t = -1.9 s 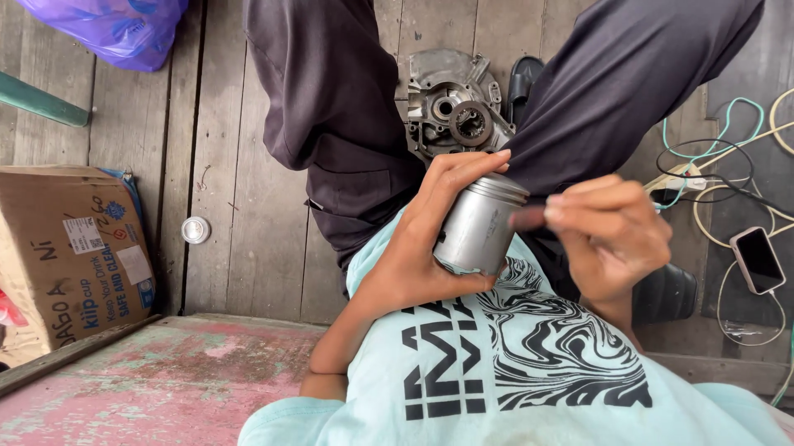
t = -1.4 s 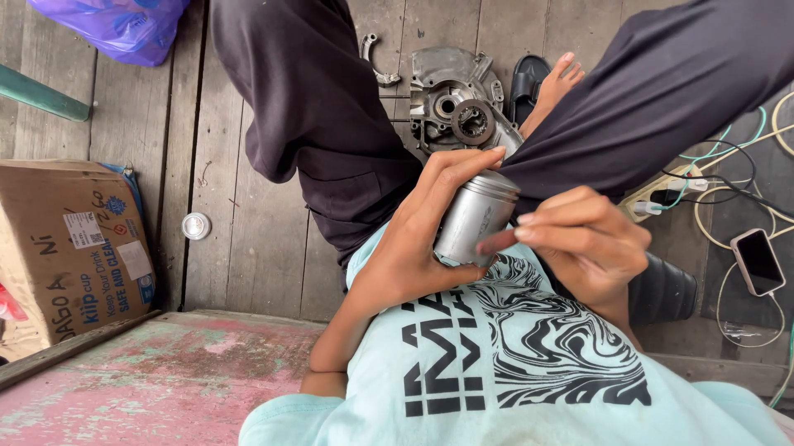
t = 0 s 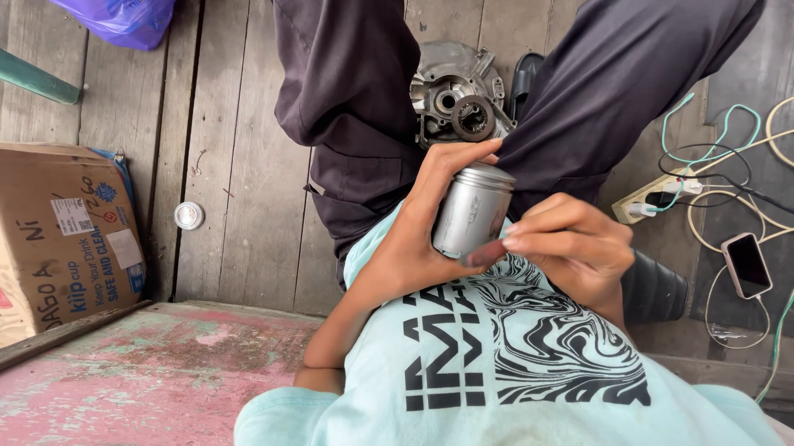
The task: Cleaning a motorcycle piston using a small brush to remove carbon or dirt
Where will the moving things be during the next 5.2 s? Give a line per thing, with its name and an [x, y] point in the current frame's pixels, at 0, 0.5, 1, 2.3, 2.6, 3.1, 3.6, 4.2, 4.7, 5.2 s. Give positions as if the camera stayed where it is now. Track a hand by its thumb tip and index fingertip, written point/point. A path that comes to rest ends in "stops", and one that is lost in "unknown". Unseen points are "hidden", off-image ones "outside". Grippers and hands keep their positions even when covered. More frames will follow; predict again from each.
silver metal piston: [473, 213] [465, 218] [476, 238] stops
small red-handled brush: [489, 254] [500, 247] [530, 197] [515, 263] [506, 264] [498, 259] [483, 289] [509, 245] [514, 233] [512, 225]
left hand: [495, 260]/[495, 146] [505, 276]/[476, 163] [502, 310]/[501, 188] [508, 306]/[500, 177] [509, 306]/[509, 183] [517, 294]/[512, 191] [506, 281]/[507, 187] [518, 292]/[511, 189] stops
right hand: [512, 241]/[515, 236] [518, 238]/[524, 236] [542, 206]/[548, 204] [545, 257]/[544, 250] [534, 260]/[536, 251] [530, 255]/[524, 246] [515, 285]/[506, 281] [535, 244]/[534, 234] [535, 238]/[536, 227] [533, 230]/[536, 222]

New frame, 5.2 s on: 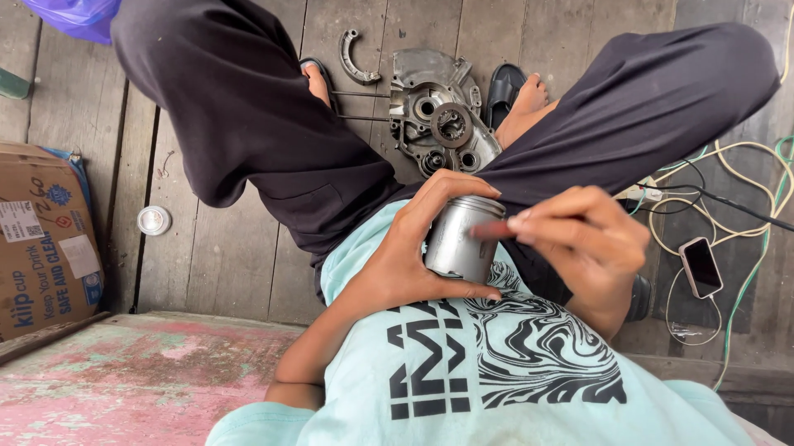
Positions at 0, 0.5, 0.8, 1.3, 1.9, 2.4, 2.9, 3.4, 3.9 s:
silver metal piston: [464, 239] [464, 237] [462, 236] [461, 239] [462, 238] [463, 238] [462, 235] [449, 223] [446, 214]
small red-handled brush: [495, 230] [492, 234] [481, 262] [495, 235] [510, 211] [513, 218] [544, 237] [509, 187] [483, 247]
left hand: [497, 299]/[494, 200] [498, 298]/[493, 197] [495, 297]/[491, 198] [494, 298]/[489, 199] [497, 299]/[493, 197] [497, 297]/[491, 195] [497, 295]/[489, 193] [493, 282]/[465, 173] [490, 277]/[452, 162]
right hand: [515, 236]/[518, 229] [512, 239]/[515, 231] [504, 256]/[505, 247] [509, 233]/[514, 229] [525, 216]/[531, 203] [526, 227]/[532, 216] [551, 230]/[558, 227] [538, 217]/[532, 189] [505, 242]/[502, 234]

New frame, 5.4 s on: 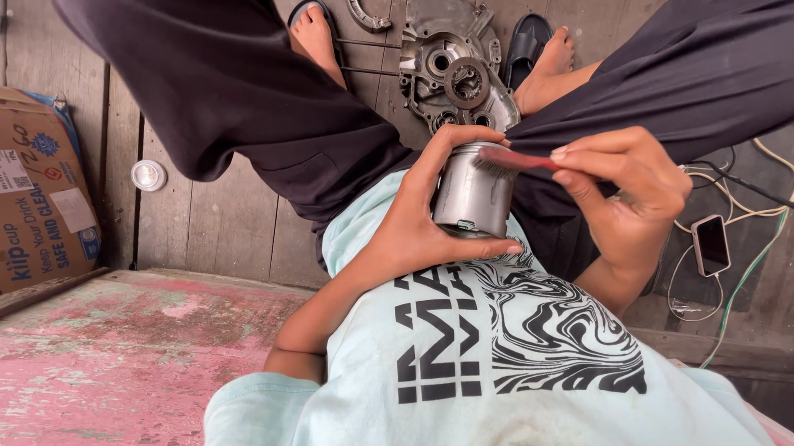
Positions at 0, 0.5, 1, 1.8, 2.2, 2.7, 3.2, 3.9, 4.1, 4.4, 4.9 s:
small red-handled brush: [522, 161] [533, 168] [529, 176] [501, 224] [510, 206] [502, 226] [505, 244] [499, 238] [501, 226] [504, 225] [515, 207]
left hand: [516, 253]/[498, 140] [518, 261]/[512, 151] [516, 267]/[509, 157] stops
right hand: [542, 176]/[560, 164] [557, 179]/[577, 164] [552, 191]/[569, 177] [532, 227]/[543, 207] [538, 213]/[551, 197] [536, 230]/[544, 211] [534, 237]/[545, 222] [529, 238]/[537, 221] [533, 230]/[544, 210] [536, 228]/[546, 208] [541, 211]/[556, 193]

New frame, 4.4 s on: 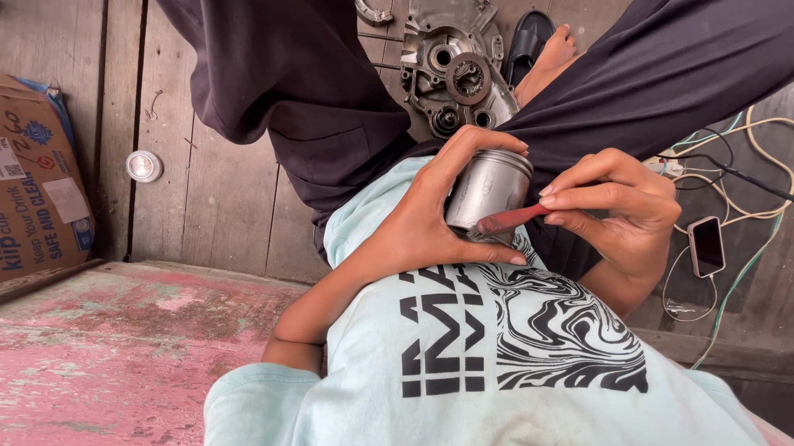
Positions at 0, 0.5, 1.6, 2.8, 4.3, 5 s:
silver metal piston: [489, 196] [488, 196] [477, 173] [476, 213] [462, 198] [456, 198]
small red-handled brush: [510, 218] [522, 200] [530, 191] [523, 229] [507, 213] [506, 207]
left hand: [520, 266]/[521, 153] [522, 262]/[519, 151] [514, 266]/[484, 113] [497, 300]/[498, 152] [495, 273]/[477, 134] [488, 272]/[469, 136]
right hand: [543, 222]/[554, 201] [548, 205]/[565, 187] [548, 199]/[568, 186] [543, 215]/[546, 206] [525, 208]/[530, 178] [518, 206]/[517, 180]

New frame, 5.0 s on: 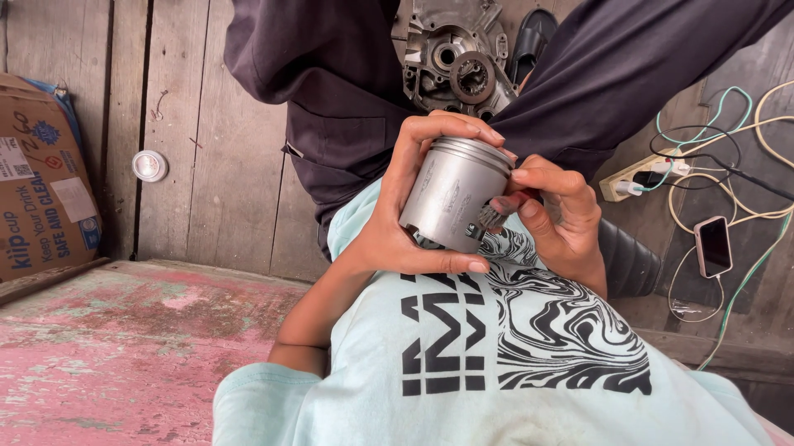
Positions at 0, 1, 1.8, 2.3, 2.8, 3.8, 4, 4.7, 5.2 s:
small red-handled brush: [506, 204] [504, 195] [501, 192] [500, 191] [500, 189] stops
right hand: [518, 204]/[518, 178] [516, 197]/[511, 176] [514, 196]/[510, 174] [513, 195]/[507, 174] stops

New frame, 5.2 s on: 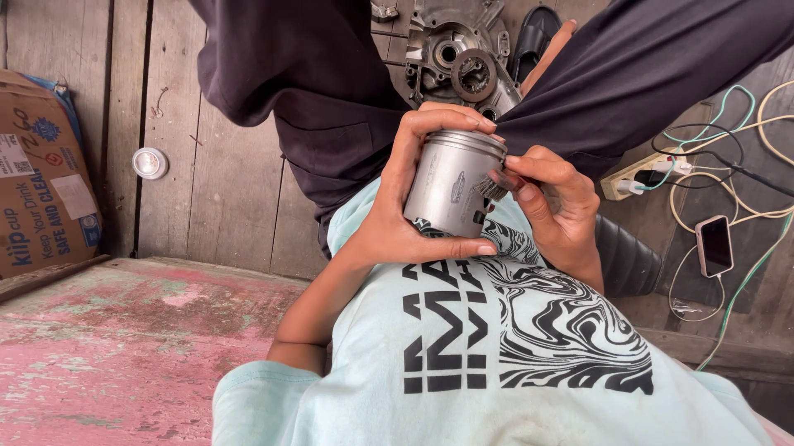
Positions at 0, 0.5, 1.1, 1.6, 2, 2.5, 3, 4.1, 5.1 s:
silver metal piston: [454, 183] [470, 191] [469, 175] [471, 179] [475, 186] [474, 202] [467, 201] [486, 245] [542, 13]
small red-handled brush: [501, 181] [533, 150] [517, 165] [514, 193] [540, 157] [503, 240] [532, 213] [553, 252] outside
left hand: [496, 251]/[468, 123] [506, 259]/[487, 132] [510, 240]/[479, 114] [503, 237]/[477, 115] [505, 244]/[487, 123] [485, 260]/[498, 135] [486, 277]/[500, 127] [496, 295]/[526, 185] [545, 123]/outside
right hand: [514, 188]/[509, 165] [549, 161]/[543, 139] [548, 171]/[544, 148] [536, 191]/[538, 171] [556, 172]/[587, 160] [536, 235]/[545, 214] [558, 206]/[565, 174] [584, 239]/[616, 215] outside

